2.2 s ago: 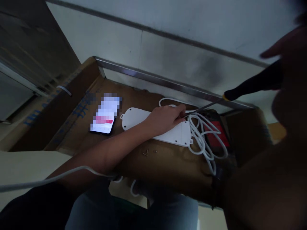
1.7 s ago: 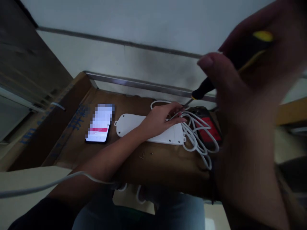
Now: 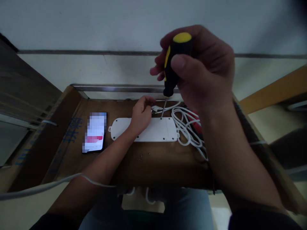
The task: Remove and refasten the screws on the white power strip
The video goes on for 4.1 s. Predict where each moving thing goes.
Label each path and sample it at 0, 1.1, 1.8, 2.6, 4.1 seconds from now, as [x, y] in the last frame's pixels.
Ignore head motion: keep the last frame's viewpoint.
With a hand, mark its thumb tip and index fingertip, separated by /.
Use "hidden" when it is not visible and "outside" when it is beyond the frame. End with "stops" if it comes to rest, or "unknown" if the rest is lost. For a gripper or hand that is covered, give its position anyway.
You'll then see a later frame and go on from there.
black and yellow screwdriver: [173, 72] [187, 67] [188, 65] [184, 70] [186, 68]
left hand: [147, 108]/[154, 102] [147, 107]/[154, 106] [169, 114]/[165, 113] [169, 114]/[163, 112] [156, 144]/[161, 116]
right hand: [171, 58]/[172, 41] [163, 64]/[194, 57] [165, 67]/[171, 43] [185, 53]/[172, 42] [170, 62]/[199, 40]

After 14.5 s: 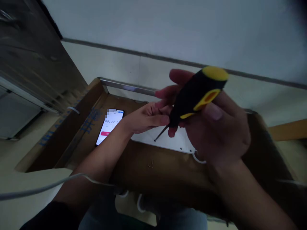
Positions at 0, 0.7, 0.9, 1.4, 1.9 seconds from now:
black and yellow screwdriver: [189, 102] [184, 98] [184, 100] [192, 98] [201, 103]
left hand: [173, 118]/[176, 126] [168, 106]/[175, 117] [166, 114]/[175, 115] [173, 121]/[181, 113] [175, 122]/[187, 114]
right hand: [194, 109]/[173, 77] [197, 104]/[192, 55] [177, 115]/[196, 70] [180, 117]/[199, 82] [178, 123]/[203, 91]

